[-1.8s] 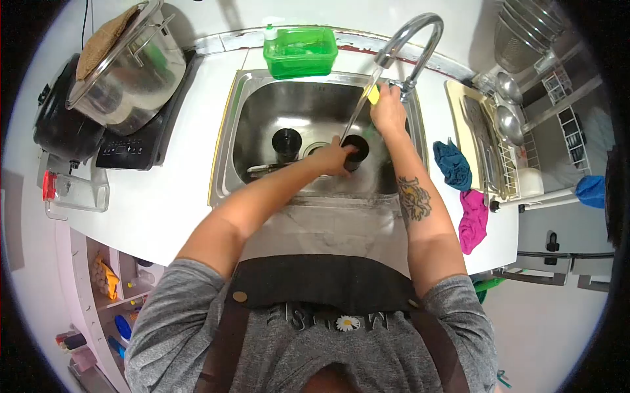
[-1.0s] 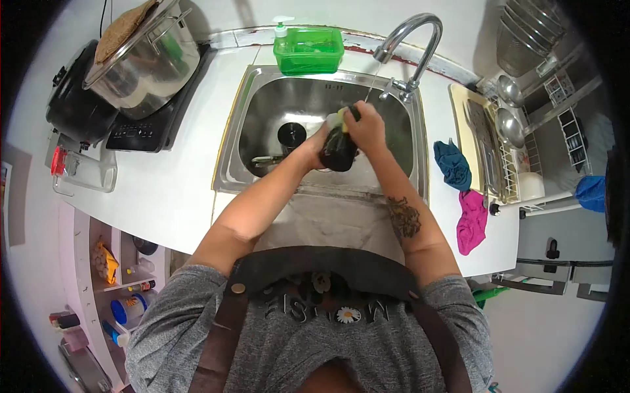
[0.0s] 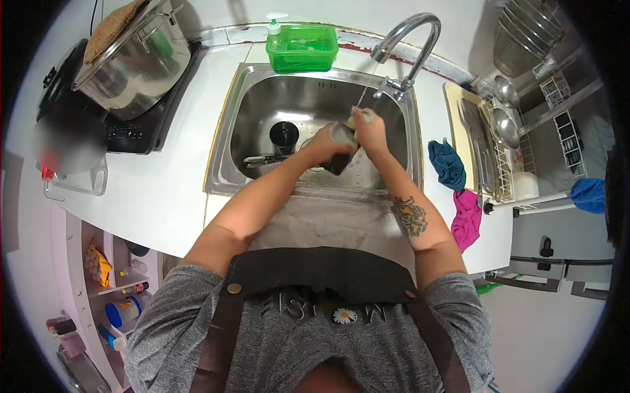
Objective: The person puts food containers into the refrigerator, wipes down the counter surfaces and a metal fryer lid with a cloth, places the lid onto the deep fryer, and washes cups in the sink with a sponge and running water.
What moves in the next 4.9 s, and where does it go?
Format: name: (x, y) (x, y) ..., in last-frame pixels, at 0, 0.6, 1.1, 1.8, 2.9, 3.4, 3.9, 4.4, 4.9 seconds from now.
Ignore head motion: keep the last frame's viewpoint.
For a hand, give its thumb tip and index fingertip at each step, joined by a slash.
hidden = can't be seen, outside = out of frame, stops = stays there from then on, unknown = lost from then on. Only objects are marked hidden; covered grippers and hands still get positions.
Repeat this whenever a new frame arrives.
black plastic cup: (339, 153) (339, 142) (358, 169) (364, 168) stops
black plastic cup: (283, 138) (283, 138) (289, 135) (323, 142) (346, 137) (332, 141) (338, 140) (340, 131) (340, 139)
yellow and green sponge: (356, 120) (355, 104) (347, 147) (329, 122) (353, 151) (338, 109) (353, 94) (323, 41) (303, 40)
left hand: (350, 142)/(348, 129) (335, 112)/(354, 126) (293, 152)/(291, 123) (319, 106)/(335, 117) (343, 159)/(352, 120) (329, 113)/(346, 119) (341, 122)/(343, 119) (348, 123)/(333, 109) (348, 124)/(333, 115)
right hand: (342, 125)/(347, 122) (344, 108)/(350, 100) (356, 153)/(352, 141) (331, 117)/(332, 104) (330, 151)/(336, 149) (326, 117)/(326, 104) (339, 93)/(342, 96) (333, 23)/(337, 32) (369, 84)/(370, 84)

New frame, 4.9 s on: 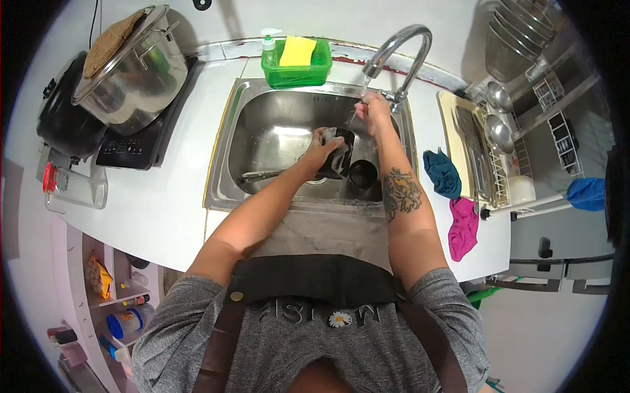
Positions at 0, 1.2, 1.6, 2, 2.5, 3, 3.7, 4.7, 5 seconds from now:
black plastic cup: (336, 153) (332, 155) (340, 139) (343, 143) (340, 146) (335, 135) (334, 158) (333, 152) (335, 151)
left hand: (343, 138)/(328, 130) (340, 142)/(334, 132) (317, 143)/(318, 121) (342, 143)/(342, 129) (350, 140)/(348, 123) (315, 101)/(320, 106) (334, 139)/(332, 145) (331, 158)/(326, 155) (320, 129)/(330, 143)
right hand: (363, 97)/(364, 96) (337, 123)/(336, 123) (330, 145)/(347, 117) (351, 128)/(337, 122) (367, 121)/(339, 119) (322, 148)/(349, 122) (340, 121)/(341, 127) (350, 192)/(356, 156) (348, 191)/(355, 155)

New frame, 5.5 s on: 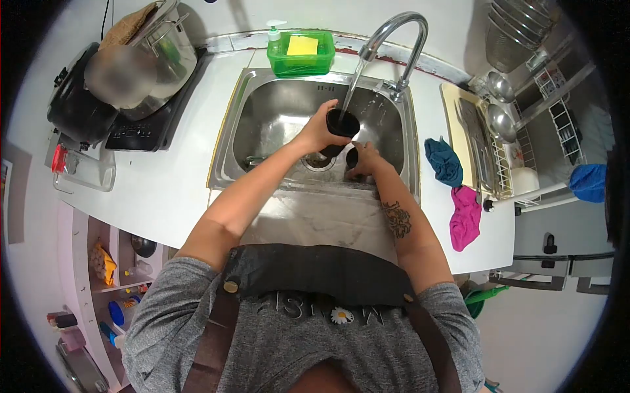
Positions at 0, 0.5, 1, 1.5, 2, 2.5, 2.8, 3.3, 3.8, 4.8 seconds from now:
black plastic cup: (354, 162) (353, 162) (340, 160) (332, 125) (315, 129) (317, 129) (320, 122) (325, 127) (347, 139) (343, 136)
black plastic cup: (339, 132) (335, 133) (326, 137) (307, 161) (295, 165) (244, 153) (175, 177) (170, 180) stops
left hand: (349, 142)/(337, 103) (342, 144)/(334, 108) (308, 115)/(327, 126) (303, 143)/(286, 133) (304, 168)/(274, 128) (255, 172)/(220, 132) (187, 181)/(153, 160) (297, 158)/(278, 123) (357, 117)/(349, 112) (349, 128)/(342, 112)
right hand: (349, 179)/(356, 142) (348, 179)/(353, 142) (341, 153)/(344, 125) (353, 105)/(343, 111) (333, 107)/(333, 105) (320, 122)/(342, 93) (330, 107)/(342, 94) (352, 103)/(322, 105) (352, 121)/(341, 120) (331, 146)/(341, 117)

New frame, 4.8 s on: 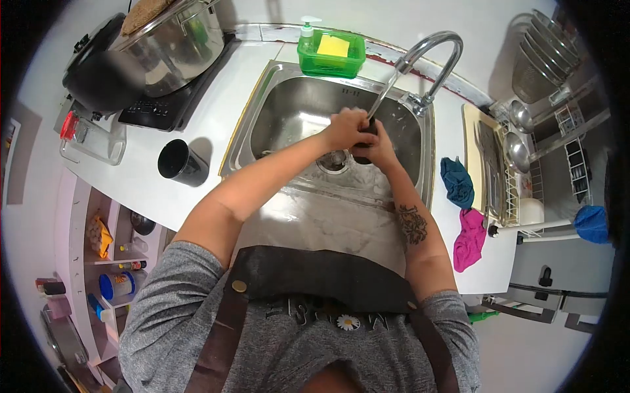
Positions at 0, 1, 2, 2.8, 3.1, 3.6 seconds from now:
black plastic cup: (365, 143) (355, 139) (341, 130) (342, 139) (315, 136) (287, 137)
black plastic cup: (182, 163) (182, 163) (390, 137) (402, 141) (384, 135) (360, 139)
left hand: (371, 136)/(366, 119) (356, 129)/(349, 116) (332, 148)/(334, 141) (332, 119)/(334, 121) (302, 116)/(320, 121) (282, 122)/(299, 128)
right hand: (350, 152)/(364, 123) (348, 146)/(368, 135) (381, 109)/(374, 109) (386, 135)/(406, 102) (375, 119)/(381, 118) (381, 131)/(366, 123)

